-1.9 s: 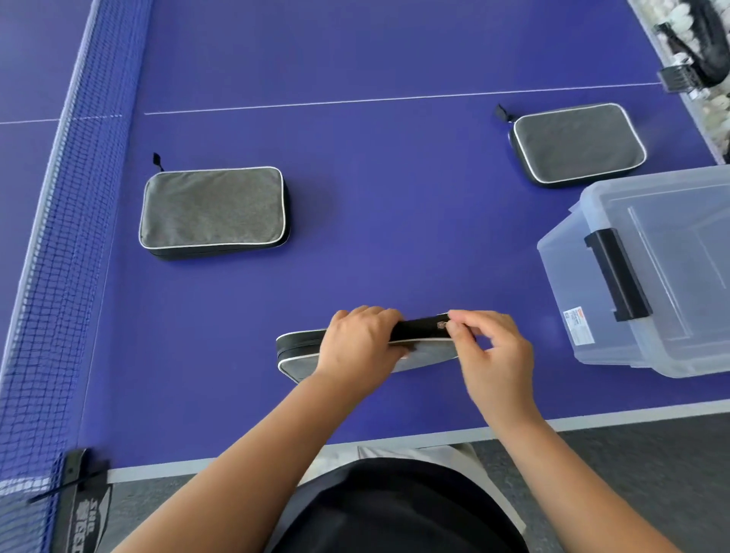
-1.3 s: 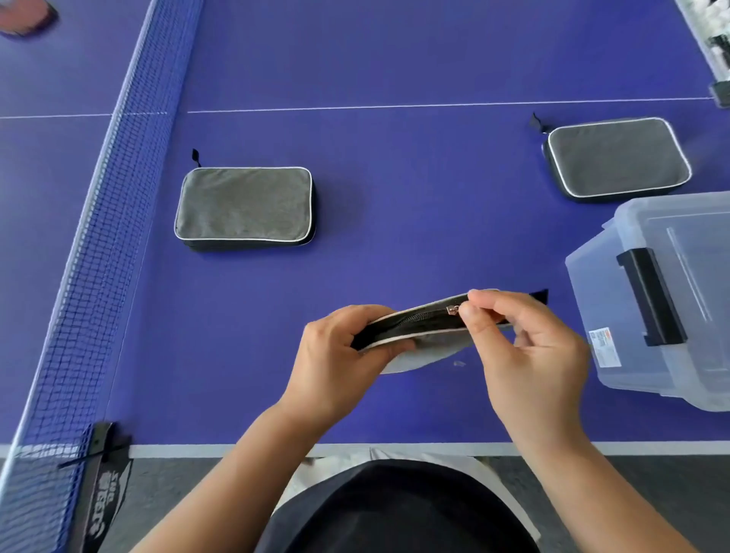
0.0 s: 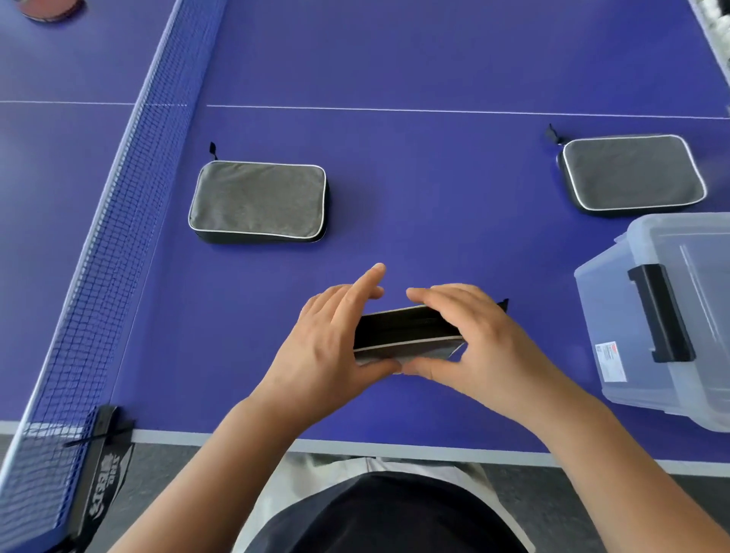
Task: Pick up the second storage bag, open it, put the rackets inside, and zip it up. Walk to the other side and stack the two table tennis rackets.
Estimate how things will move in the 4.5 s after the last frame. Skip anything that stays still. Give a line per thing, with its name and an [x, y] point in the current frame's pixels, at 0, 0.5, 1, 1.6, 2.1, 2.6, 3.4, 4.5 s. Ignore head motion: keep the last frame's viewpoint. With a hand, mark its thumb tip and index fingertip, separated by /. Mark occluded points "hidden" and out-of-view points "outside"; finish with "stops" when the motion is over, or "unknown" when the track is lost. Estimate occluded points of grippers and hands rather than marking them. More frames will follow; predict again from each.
gray zippered racket bag with white piping: [408, 336] [349, 329] [260, 264] [247, 289] [244, 286] [246, 287] [246, 287] hidden
left hand: [400, 365]/[378, 269] [313, 361]/[281, 302] [200, 286]/[192, 284] [205, 300]/[182, 281] [208, 302]/[180, 286] [210, 342]/[175, 322] outside outside
right hand: [403, 364]/[409, 298] [351, 320]/[361, 297] [306, 246]/[311, 249] [294, 286]/[295, 286] [285, 281]/[295, 282] [274, 335]/[301, 309] outside outside

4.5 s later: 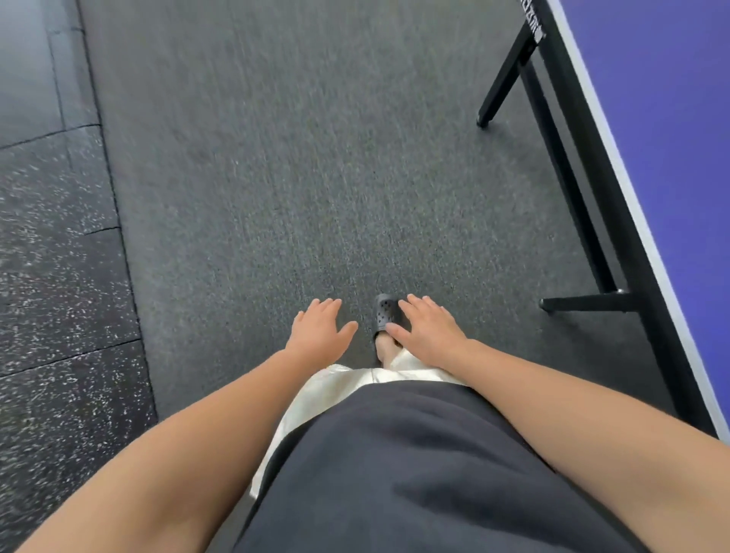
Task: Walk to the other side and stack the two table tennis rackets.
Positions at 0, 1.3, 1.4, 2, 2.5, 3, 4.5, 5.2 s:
left hand: [353, 319]/[336, 297] outside outside outside outside outside outside outside
right hand: [389, 322]/[403, 298] outside outside outside outside outside outside outside

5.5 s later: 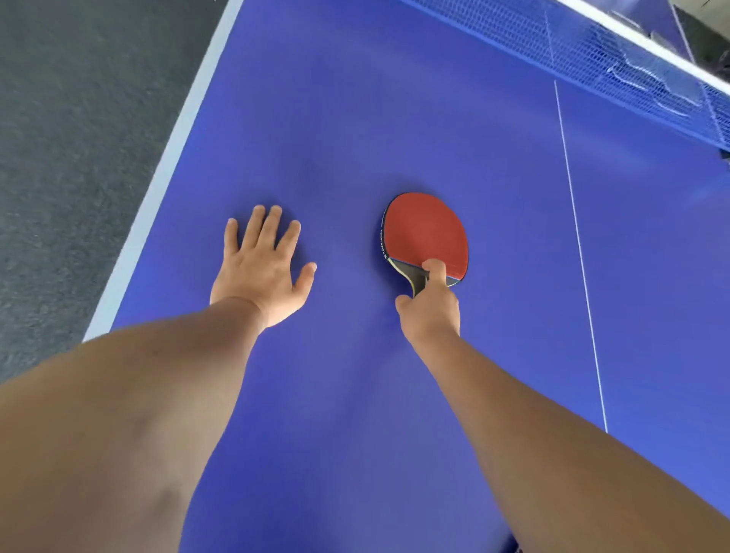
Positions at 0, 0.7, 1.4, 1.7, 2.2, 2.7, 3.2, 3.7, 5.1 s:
red table tennis racket: [424, 242] [493, 529] outside outside outside outside outside outside outside
left hand: [308, 263]/[288, 222] [401, 539]/[372, 475] outside outside outside outside outside outside outside
right hand: [412, 301]/[421, 267] outside/[474, 551] outside outside outside outside outside outside outside

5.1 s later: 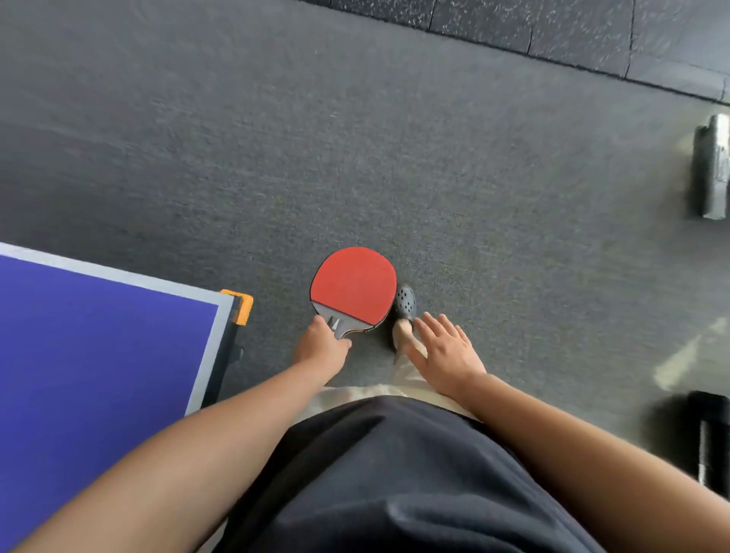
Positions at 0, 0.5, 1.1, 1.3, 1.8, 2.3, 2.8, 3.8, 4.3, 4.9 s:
red table tennis racket: [352, 290] [266, 141] [87, 59] [12, 40] outside outside outside outside outside outside
red table tennis racket: [352, 292] [259, 122] [56, 24] outside outside outside outside outside outside outside
left hand: [348, 338]/[326, 329] [280, 160]/[260, 169] [91, 43]/[81, 59] [8, 13]/outside outside outside outside outside outside outside
right hand: [407, 344]/[417, 317] [339, 124]/[337, 108] outside outside outside outside outside outside outside outside

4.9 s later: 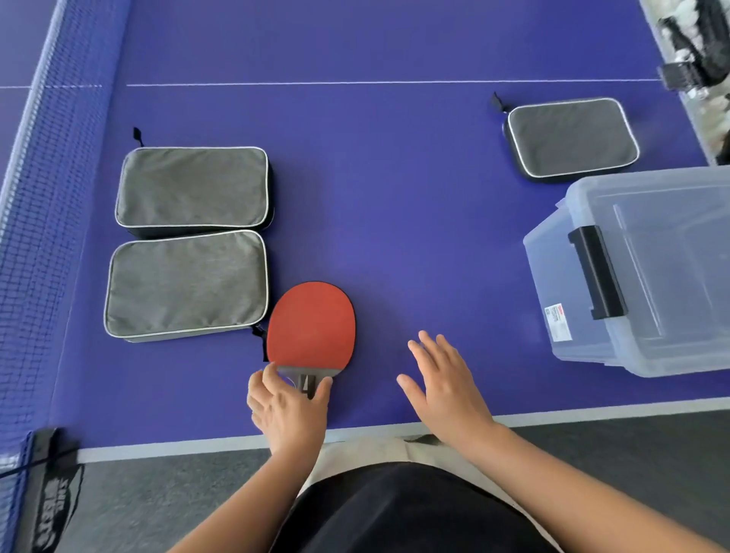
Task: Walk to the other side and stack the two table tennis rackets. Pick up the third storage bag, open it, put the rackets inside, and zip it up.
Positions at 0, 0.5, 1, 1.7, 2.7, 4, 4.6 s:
gray zippered racket bag with white piping: [571, 138] [571, 138] [571, 138] [579, 136] [558, 133] [378, 250] [417, 234]
left hand: [328, 380]/[278, 371] [439, 252]/[431, 238] [521, 174]/[510, 166] [556, 156]/[531, 98] [540, 154]/[510, 139] [366, 309]/[362, 294] [377, 333]/[376, 335]
right hand: [402, 375]/[411, 344] [556, 212]/[565, 196] [560, 198]/[555, 195] [554, 202]/[551, 197] [556, 195]/[552, 199] [397, 299]/[391, 290] [429, 286]/[423, 278]

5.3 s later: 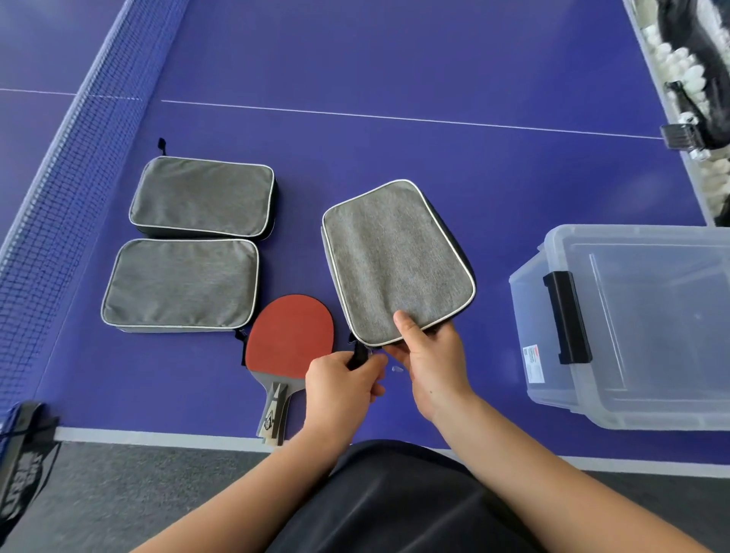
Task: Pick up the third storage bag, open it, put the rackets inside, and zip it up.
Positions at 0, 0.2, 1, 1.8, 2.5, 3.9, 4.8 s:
gray zippered racket bag with white piping: [397, 261] [392, 262] [395, 269] [373, 289] [414, 313] [419, 328] [415, 326]
left hand: [379, 357]/[378, 376] [389, 352]/[386, 374] [362, 335]/[366, 323] [322, 354]/[333, 332] [420, 396]/[413, 331] [405, 361]/[401, 349] [415, 355]/[394, 336]
right hand: [398, 315]/[404, 304] [395, 314]/[401, 304] [362, 364]/[369, 344] [454, 346]/[446, 342] [411, 357]/[409, 350] [457, 289]/[453, 282] [455, 281]/[453, 273]

